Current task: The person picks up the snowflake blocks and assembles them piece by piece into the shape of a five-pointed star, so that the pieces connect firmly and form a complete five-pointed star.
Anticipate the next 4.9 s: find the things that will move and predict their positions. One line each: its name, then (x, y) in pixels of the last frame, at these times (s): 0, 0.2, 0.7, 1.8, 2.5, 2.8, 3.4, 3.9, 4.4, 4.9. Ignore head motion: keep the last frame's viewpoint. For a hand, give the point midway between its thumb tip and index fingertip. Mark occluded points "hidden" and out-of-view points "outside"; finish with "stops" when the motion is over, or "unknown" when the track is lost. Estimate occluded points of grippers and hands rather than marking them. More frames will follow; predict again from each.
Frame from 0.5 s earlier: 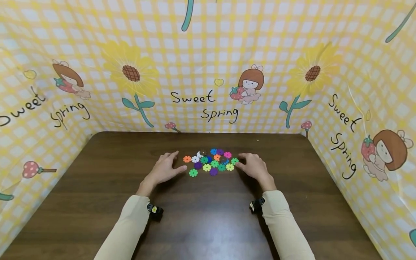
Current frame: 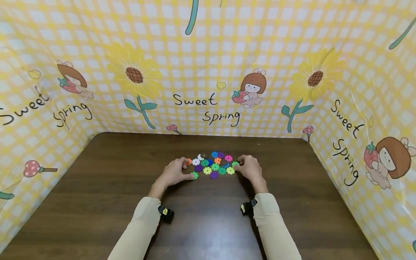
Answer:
light green snowflake block: (195, 176) (194, 175) (194, 173) (200, 172) (205, 170) (206, 168) stops
light green snowflake block: (236, 165) (234, 166) (234, 165) (217, 169) (212, 166) stops
yellow snowflake block: (231, 170) (231, 170) (231, 170) (231, 170) (231, 170) (231, 170) (231, 170) (231, 170) (230, 172) (224, 165)
left hand: (186, 169) (187, 172) (188, 173) (194, 172) (199, 168) stops
right hand: (229, 162) (227, 164) (227, 165) (210, 170) (206, 167) (207, 165) (210, 164) (220, 169) (222, 172) (217, 166)

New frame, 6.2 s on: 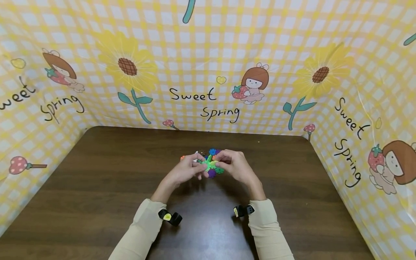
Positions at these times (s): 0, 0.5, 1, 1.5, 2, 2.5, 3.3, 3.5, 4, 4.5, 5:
light green snowflake block: (207, 166) (210, 168) (215, 163) (237, 153) (253, 155) (254, 159) (239, 157) (231, 156) (235, 155) stops
light green snowflake block: (210, 160) (211, 163) (221, 158) (241, 149) (257, 153) (259, 155) (244, 155) (240, 155) (230, 154) stops
yellow snowflake block: (214, 164) (215, 166) (223, 160) (243, 152) (258, 156) (260, 159) hidden hidden hidden hidden hidden
orange snowflake block: (183, 157) (183, 157) (183, 157) (184, 158) (184, 159) (183, 163) (189, 171) (190, 172) (193, 172) (197, 172) (200, 170)
left hand: (200, 164) (202, 167) (199, 168) (185, 164) (180, 159) (179, 161) (184, 165) (185, 166) (188, 167) (192, 167) (194, 167)
right hand: (208, 162) (207, 164) (218, 158) (237, 153) (252, 156) (254, 158) (233, 158) (224, 159) (212, 166) (213, 170) (208, 168)

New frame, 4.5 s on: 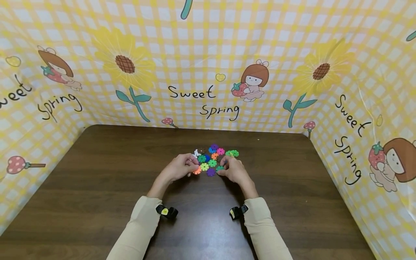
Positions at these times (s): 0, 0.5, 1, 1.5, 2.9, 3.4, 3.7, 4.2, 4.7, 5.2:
dark green snowflake block: (220, 169) (215, 165) (211, 166) (209, 163) (208, 161) stops
purple snowflake block: (211, 172) (211, 172) (211, 172) (211, 172) (211, 172) (210, 171) (212, 173) (214, 166) (206, 173) (202, 180)
right hand: (213, 168) (207, 166) (202, 167) (202, 163) (202, 167) (202, 172) (203, 173) (203, 167) (204, 163) (196, 177)

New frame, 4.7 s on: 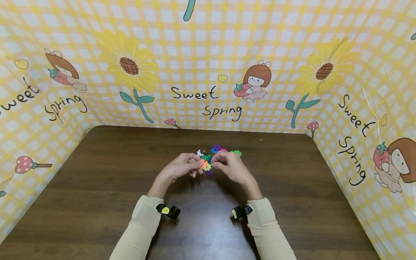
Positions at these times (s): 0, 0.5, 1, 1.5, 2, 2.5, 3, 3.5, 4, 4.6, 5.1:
orange snowflake block: (204, 165) (204, 164) (203, 165) (203, 164) (204, 164) (205, 165) (206, 165) (217, 156) (232, 153) (240, 158) (239, 158)
dark green snowflake block: (209, 159) (209, 159) (209, 159) (208, 159) (209, 159) (208, 159) (215, 156) (222, 153) (237, 151) hidden hidden
purple snowflake block: (209, 173) (205, 180) (208, 182) (211, 172) (211, 163) (211, 163) (210, 162) (223, 157) (238, 155) (247, 158) hidden
white snowflake block: hidden hidden hidden hidden hidden hidden hidden (197, 158) (197, 158) (195, 165) (193, 168)
left hand: (196, 163) (195, 162) (195, 162) (195, 163) (196, 163) (197, 164) (198, 164) (189, 161) (191, 161) (189, 166) (188, 167)
right hand: (206, 163) (198, 177) (200, 181) (204, 171) (204, 165) (205, 162) (204, 162) (217, 157) (231, 155) (239, 158) (228, 157)

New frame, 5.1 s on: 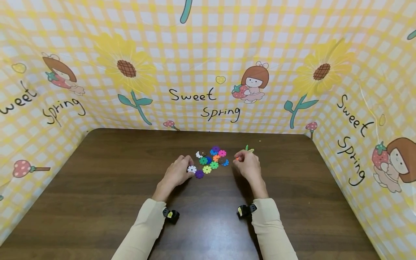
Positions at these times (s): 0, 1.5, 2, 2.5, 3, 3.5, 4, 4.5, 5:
white snowflake block: (192, 170) (198, 168) (201, 167) (202, 167) (202, 166) (202, 167) (198, 164) stops
purple snowflake block: (199, 174) (209, 169) (209, 166) (208, 165) (206, 163) (207, 163) (202, 159) stops
left hand: (187, 169) (192, 168) (193, 166) (195, 166) (195, 166) (195, 167) (191, 165) stops
right hand: (227, 159) (202, 169) (201, 166) (201, 165) (200, 163) (201, 163) (198, 167) (201, 172) (204, 170)

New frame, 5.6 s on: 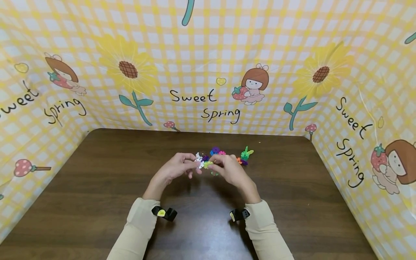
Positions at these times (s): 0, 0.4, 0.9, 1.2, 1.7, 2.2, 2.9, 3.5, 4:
white snowflake block: (200, 164) (201, 163) (201, 165) (202, 165) (202, 165) (217, 165) (237, 173) (243, 172) (247, 172)
purple snowflake block: (205, 159) (206, 158) (206, 160) (207, 160) (207, 160) (221, 160) (240, 167) (246, 166) hidden
yellow snowflake block: (208, 164) (209, 163) (208, 165) (208, 165) (208, 164) (223, 165) (242, 170) (249, 169) (249, 169)
right hand: (201, 167) (203, 164) (203, 166) (203, 167) (204, 167) (219, 166) (237, 169) (238, 160) (208, 168)

